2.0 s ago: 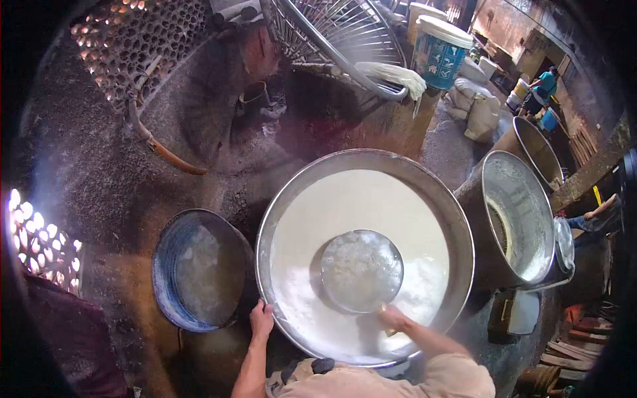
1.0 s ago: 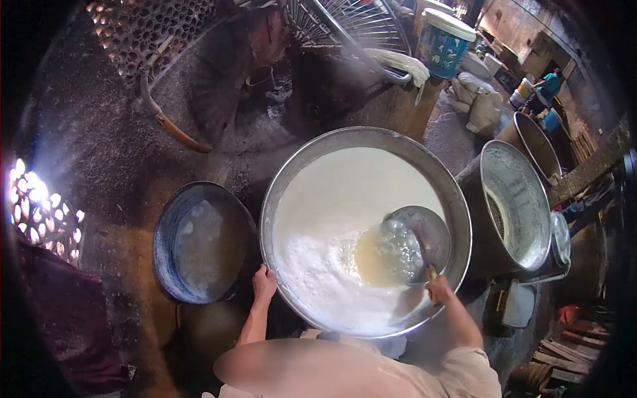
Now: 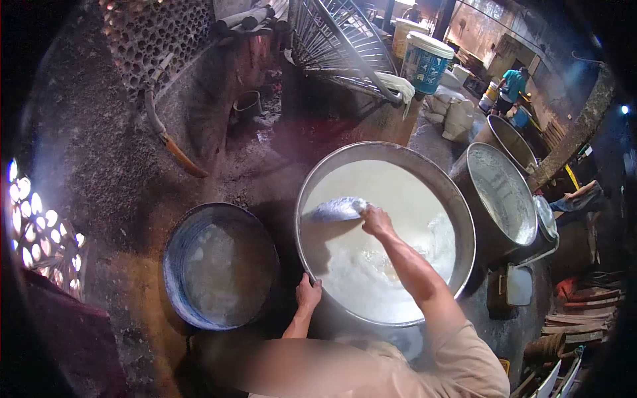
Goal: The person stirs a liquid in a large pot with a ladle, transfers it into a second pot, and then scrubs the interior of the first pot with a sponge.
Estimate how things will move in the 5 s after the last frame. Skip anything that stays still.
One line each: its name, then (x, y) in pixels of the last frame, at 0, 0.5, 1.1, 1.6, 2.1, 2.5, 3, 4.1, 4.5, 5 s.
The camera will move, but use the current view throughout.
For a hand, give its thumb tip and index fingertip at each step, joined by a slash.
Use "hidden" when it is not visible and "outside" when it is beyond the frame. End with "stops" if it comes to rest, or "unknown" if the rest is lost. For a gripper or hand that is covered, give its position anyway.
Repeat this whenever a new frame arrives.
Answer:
wide metal ladle with wooden handle: (338, 210) (362, 250) (419, 278) (459, 233) (419, 244) (390, 266) (356, 275) (373, 263) (409, 279) (456, 259)
left hand: (320, 278)/(310, 272) (321, 280)/(307, 272) (316, 278)/(309, 274) (321, 284)/(310, 276) (319, 284)/(311, 278) (322, 287)/(316, 279) stops
right hand: (367, 220)/(366, 210) (387, 253)/(388, 248) (444, 284)/(443, 276) (486, 251)/(485, 245) (444, 258)/(445, 253) (419, 282)/(420, 277) (391, 301)/(394, 293) (401, 264)/(403, 261) (434, 280)/(437, 279) (489, 264)/(486, 258)

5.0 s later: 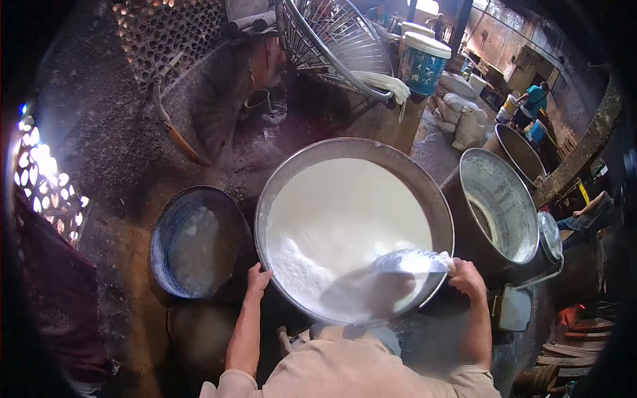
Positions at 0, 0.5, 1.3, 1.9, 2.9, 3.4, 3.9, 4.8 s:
wide metal ladle with wooden handle: (413, 263) (393, 244) (316, 267) (294, 204) (360, 279) (409, 263) (388, 246) (303, 262)
right hand: (453, 275)/(452, 267) (418, 263)/(421, 258) (345, 293)/(349, 286) (325, 223)/(328, 213) (385, 290)/(390, 285) (450, 279)/(449, 267) (414, 265)/(416, 259) (330, 294)/(336, 288)

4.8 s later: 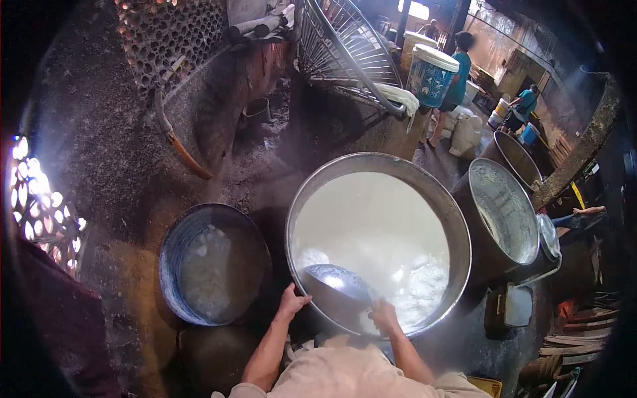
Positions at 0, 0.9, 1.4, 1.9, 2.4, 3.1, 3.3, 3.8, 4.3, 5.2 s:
wide metal ladle with wooden handle: (340, 283) (348, 261) (390, 293) (443, 278) (416, 258) (356, 291) (342, 292) (330, 231) (352, 274) (444, 274)
right hand: (372, 311)/(375, 304) (379, 271)/(381, 265) (418, 301)/(420, 298) (478, 292)/(476, 282) (441, 276)/(442, 268) (388, 312)/(389, 302) (378, 320)/(379, 307) (365, 254)/(367, 240) (385, 288)/(388, 279) (474, 291)/(474, 276)

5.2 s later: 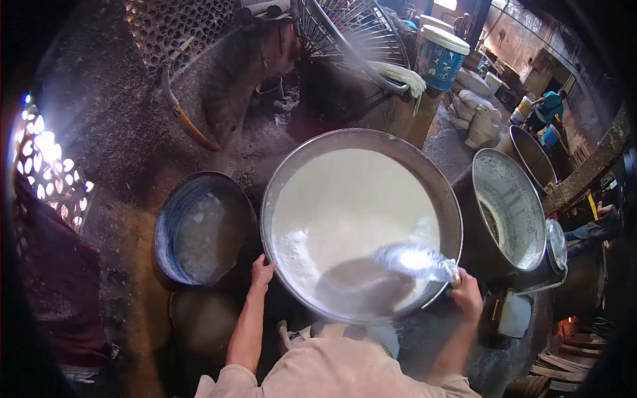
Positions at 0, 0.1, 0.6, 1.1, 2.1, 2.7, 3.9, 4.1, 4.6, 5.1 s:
wide metal ladle with wooden handle: (418, 263) (422, 241) (381, 255) (330, 265) (307, 227) (356, 274) (397, 256) (379, 261) (325, 266) (299, 226)
right hand: (450, 288)/(453, 271) (446, 269)/(452, 254) (407, 283)/(411, 276) (356, 299)/(361, 288) (339, 245)/(343, 237) (391, 291)/(396, 282) (418, 284)/(423, 273) (399, 294)/(406, 281) (346, 302)/(355, 293) (331, 264)/(340, 250)

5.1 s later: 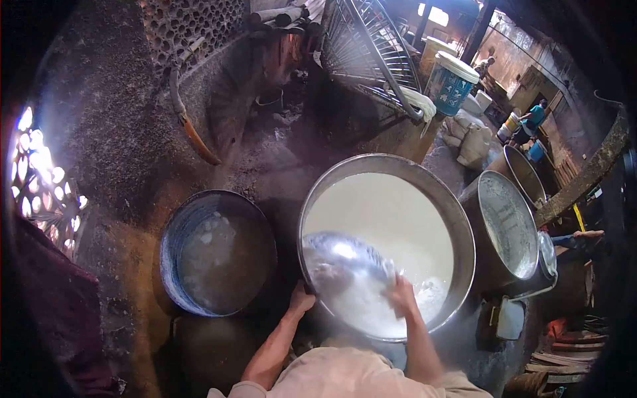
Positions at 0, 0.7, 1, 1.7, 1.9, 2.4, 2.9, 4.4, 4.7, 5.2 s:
wide metal ladle with wooden handle: (347, 256) (364, 278) (382, 301) (452, 280) (441, 264) (402, 282) (366, 298) (379, 294) (400, 316) (432, 319)
right hand: (383, 291)/(389, 277) (395, 292)/(397, 285) (413, 311)/(417, 303) (477, 302)/(477, 290) (460, 287)/(464, 276) (427, 304)/(430, 292) (393, 324)/(398, 314) (412, 310)/(413, 301) (433, 319)/(433, 307) (466, 316)/(467, 311)

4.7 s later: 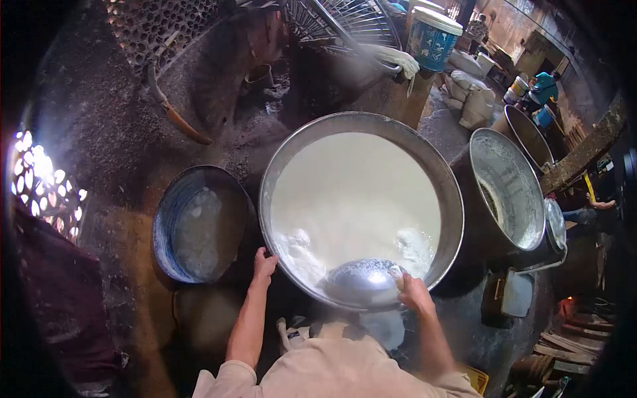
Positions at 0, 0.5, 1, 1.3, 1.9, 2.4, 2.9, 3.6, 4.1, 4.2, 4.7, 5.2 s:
wide metal ladle with wooden handle: (366, 283) (398, 288) (437, 284) (487, 290) (498, 312) (585, 233) (548, 179) (490, 185) (459, 230) (463, 224) (501, 190) (511, 229)
left hand: (278, 253)/(272, 246) (278, 251)/(273, 244) (282, 264)/(276, 258) (299, 279)/(294, 271) (465, 294)/(464, 288) (500, 254)/(499, 250) (491, 218)/(487, 213) (488, 204)/(480, 210) (490, 197)/(478, 207) (491, 195)/(480, 205) (487, 211)/(479, 211) (487, 272)/(480, 271)
right hand: (404, 289)/(405, 274) (440, 288)/(442, 283) (483, 278)/(478, 269) (518, 298)/(517, 284) (484, 342)/(492, 337) (566, 255)/(563, 256) (535, 199)/(535, 201) (501, 200)/(503, 198) (467, 246)/(468, 248) (471, 240)/(471, 241) (510, 215)/(510, 214) (523, 251)/(523, 249)

